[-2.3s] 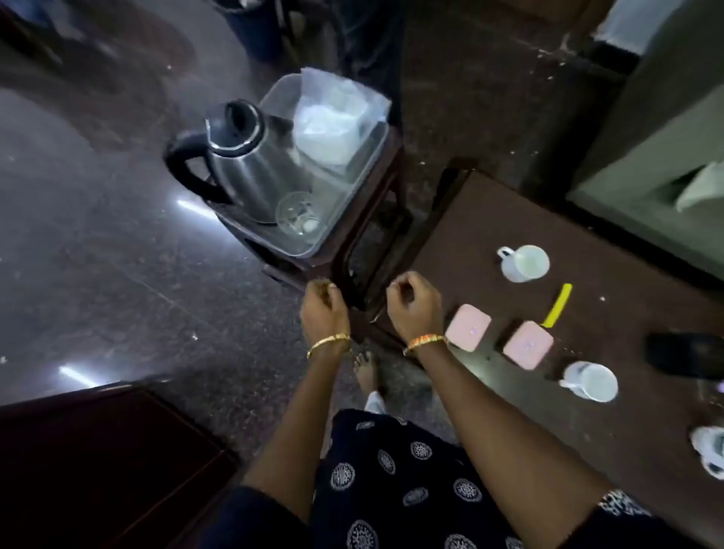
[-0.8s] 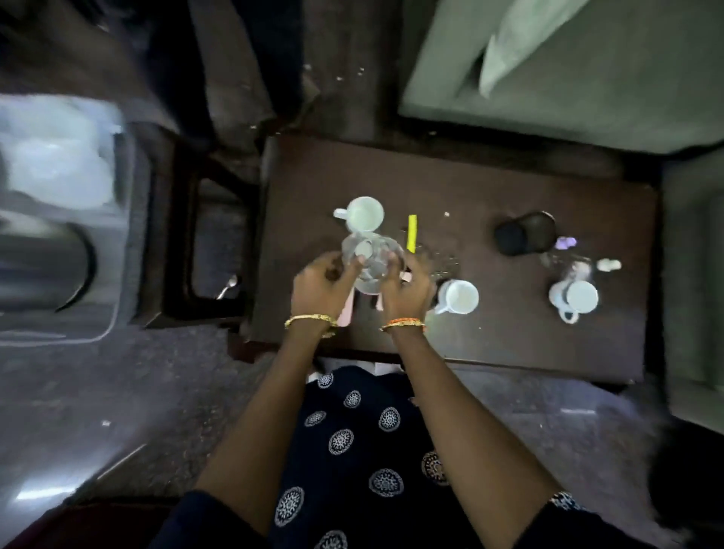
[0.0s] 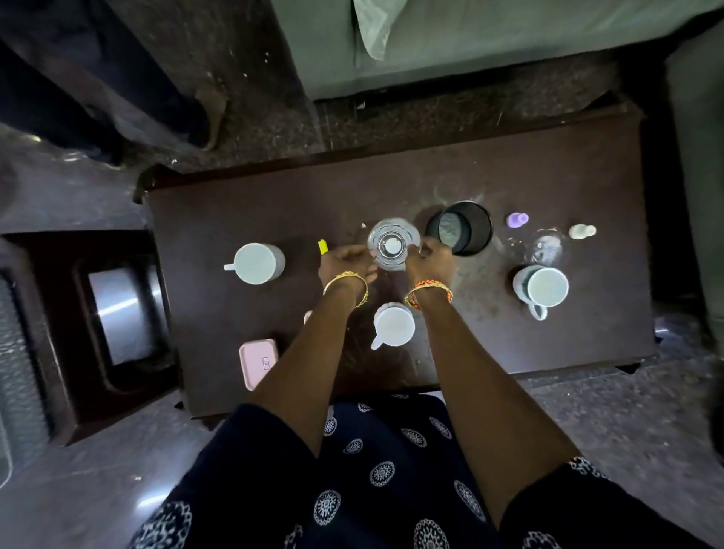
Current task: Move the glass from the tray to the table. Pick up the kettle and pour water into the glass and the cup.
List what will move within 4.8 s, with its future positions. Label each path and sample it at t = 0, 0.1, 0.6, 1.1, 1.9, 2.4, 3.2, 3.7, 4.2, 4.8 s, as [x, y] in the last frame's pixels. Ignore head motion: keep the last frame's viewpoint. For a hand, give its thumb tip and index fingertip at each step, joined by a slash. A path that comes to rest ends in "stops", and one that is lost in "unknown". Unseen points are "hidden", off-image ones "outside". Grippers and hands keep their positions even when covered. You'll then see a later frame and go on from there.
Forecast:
steel electric kettle: outside outside outside outside outside outside [76, 388] [391, 355] [467, 309] [477, 310]
left hand: [377, 254]/[369, 251] [378, 255]/[370, 253] [280, 288]/[289, 306] outside outside outside outside [316, 368]/[329, 361] [410, 331]/[428, 352] [420, 327]/[441, 357]
right hand: [413, 248]/[412, 246] [414, 247]/[415, 246] [360, 272]/[361, 282] outside outside outside outside [358, 460]/[393, 478] [453, 326]/[484, 319] [431, 289]/[466, 313]

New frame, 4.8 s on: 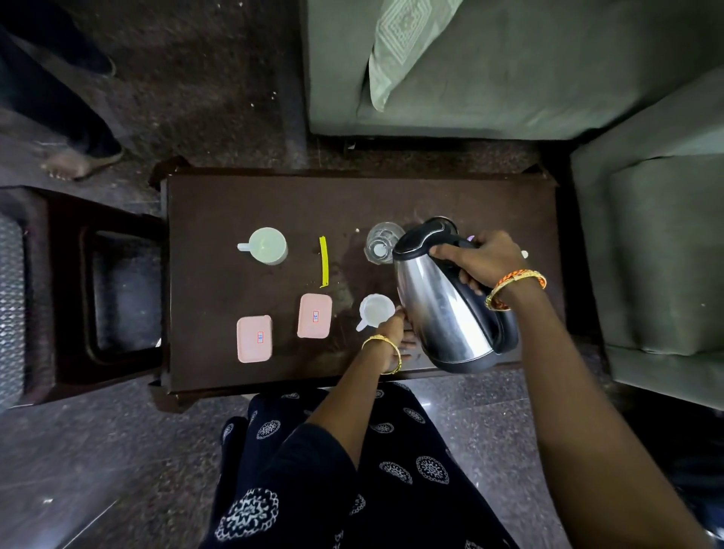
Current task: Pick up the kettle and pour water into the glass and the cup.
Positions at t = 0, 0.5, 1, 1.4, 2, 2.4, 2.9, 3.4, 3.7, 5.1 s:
steel electric kettle: [447, 298] [460, 302] [472, 307] [479, 305] [479, 301] [480, 301] [469, 310] [439, 312] [349, 304] outside
left hand: [404, 306]/[419, 330] [418, 310]/[433, 335] [429, 314]/[445, 339] [433, 309]/[451, 335] [431, 306]/[451, 333] [435, 306]/[453, 334] [424, 311]/[439, 338] [382, 306]/[388, 327] [290, 316]/[294, 333] unknown
right hand: [431, 248]/[453, 266] [445, 240]/[460, 265] [456, 241]/[479, 266] [461, 234]/[489, 257] [461, 227]/[488, 251] [462, 227]/[491, 248] [469, 245]/[484, 273] [493, 281]/[493, 306] [385, 291]/[403, 320] outside

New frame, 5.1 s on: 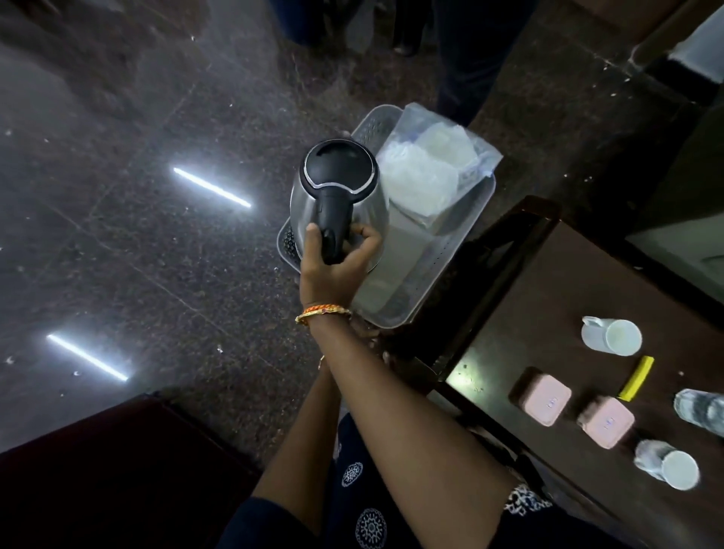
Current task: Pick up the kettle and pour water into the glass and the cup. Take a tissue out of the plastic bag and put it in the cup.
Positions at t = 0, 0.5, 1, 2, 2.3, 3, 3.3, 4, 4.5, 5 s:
steel electric kettle: [339, 201] [364, 199] [337, 212] [337, 212] [337, 212] [337, 212] [337, 212] [337, 212] [337, 212] hidden
clear zip bag of tissues: [436, 162] [436, 162] [436, 162] [486, 192] [604, 357] outside outside outside outside outside
right hand: [314, 225]/[349, 226] [305, 234]/[345, 239] [438, 227]/[435, 232] [518, 240]/[542, 232] [659, 378]/[667, 367] outside outside outside outside outside

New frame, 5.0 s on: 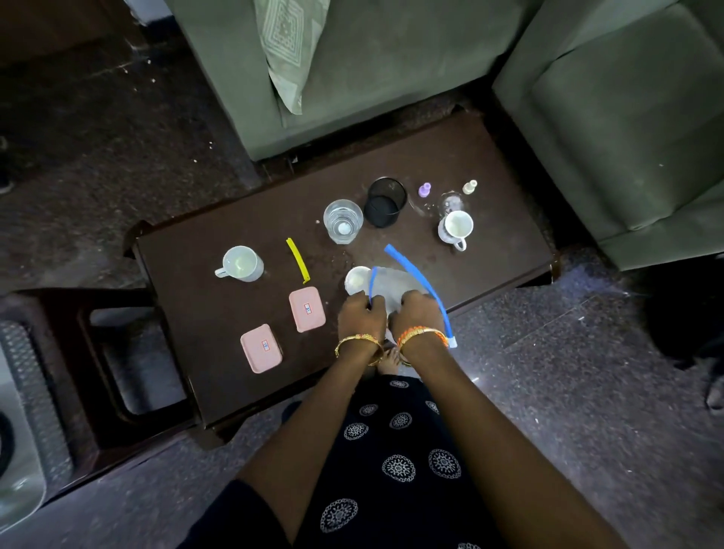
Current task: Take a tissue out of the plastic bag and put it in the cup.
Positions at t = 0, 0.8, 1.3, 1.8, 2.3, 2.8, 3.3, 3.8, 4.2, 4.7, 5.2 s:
clear zip bag of tissues: [402, 292] [426, 279] [435, 280] [453, 276] stops
white tissue: hidden [480, 280] [479, 247] [455, 231] [450, 234] [425, 224] [390, 254] [390, 255] [431, 250] [436, 246] [420, 238]
left hand: [375, 298]/[378, 312] [441, 286]/[438, 280] [458, 283]/[439, 264] [443, 224]/[444, 224] [434, 221]/[439, 225] [434, 213]/[433, 223] [387, 270]/[385, 265] [375, 261]/[371, 254] [422, 239]/[425, 238] [419, 238]/[423, 241] [408, 228]/[404, 229]
right hand: [395, 310]/[405, 306] [494, 294]/[488, 290] [489, 258]/[498, 247] [463, 234]/[472, 223] [459, 204]/[442, 215] [425, 238]/[431, 216] [414, 261]/[418, 253] [399, 254]/[401, 258] [440, 254]/[432, 245] [459, 210]/[433, 217] [432, 235]/[427, 228]

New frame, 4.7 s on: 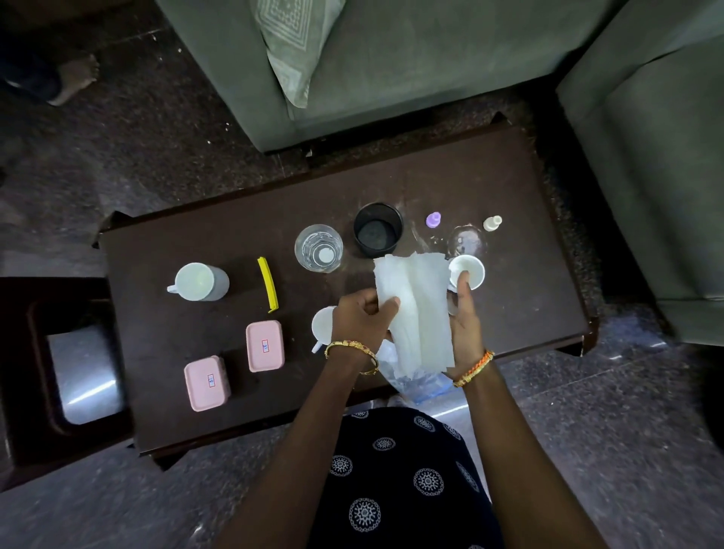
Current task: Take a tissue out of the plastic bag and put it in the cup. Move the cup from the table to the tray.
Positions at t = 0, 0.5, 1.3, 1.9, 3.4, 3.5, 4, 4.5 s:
clear zip bag of tissues: [419, 379] [419, 379] [419, 379] [419, 379] [415, 330] [416, 331] [411, 315] [399, 327]
white tissue: [415, 312] [399, 296] [388, 194] [373, 215] [379, 214] stops
left hand: [394, 299]/[397, 306] [381, 284]/[376, 284] [358, 196]/[351, 201] [362, 231]/[343, 208] [407, 340]/[408, 321] [405, 346]/[406, 320] [404, 319]/[406, 293] [340, 337]/[332, 334]
right hand: [453, 272]/[416, 276] [414, 295]/[411, 283] [398, 199]/[403, 192] [392, 231]/[395, 214] [407, 348]/[411, 324] [408, 350]/[411, 318] [411, 317]/[413, 290] [435, 304]/[434, 301]

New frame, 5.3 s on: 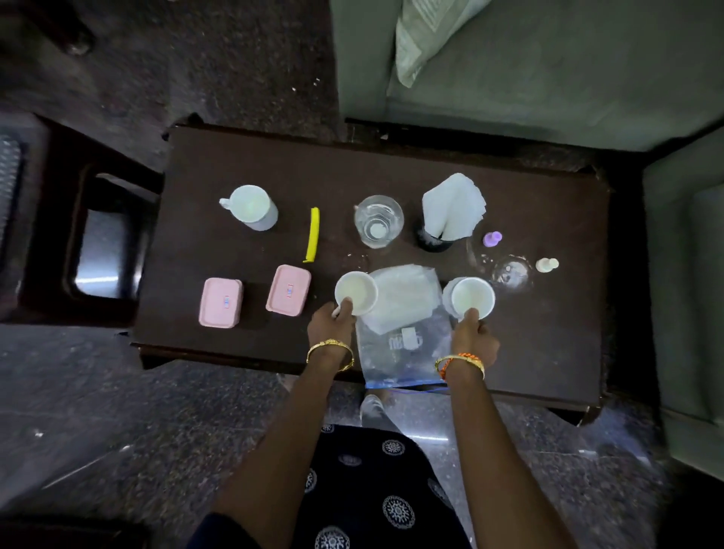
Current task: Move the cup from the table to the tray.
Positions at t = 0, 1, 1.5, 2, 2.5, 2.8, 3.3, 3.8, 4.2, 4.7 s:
white mug: [355, 293] outside outside outside outside stops
white mug: [469, 298] [23, 127] outside outside outside stops
white mug: [252, 207] [252, 207] [252, 207] [252, 207] [252, 207] [252, 207] [252, 207] [254, 205] [210, 197] outside
left hand: [348, 298]/[352, 318] outside unknown
right hand: [474, 310]/[460, 321] [26, 131]/[31, 160] outside outside outside outside [192, 227]/[178, 244] [249, 207]/[267, 204] [220, 196]/[225, 188] outside

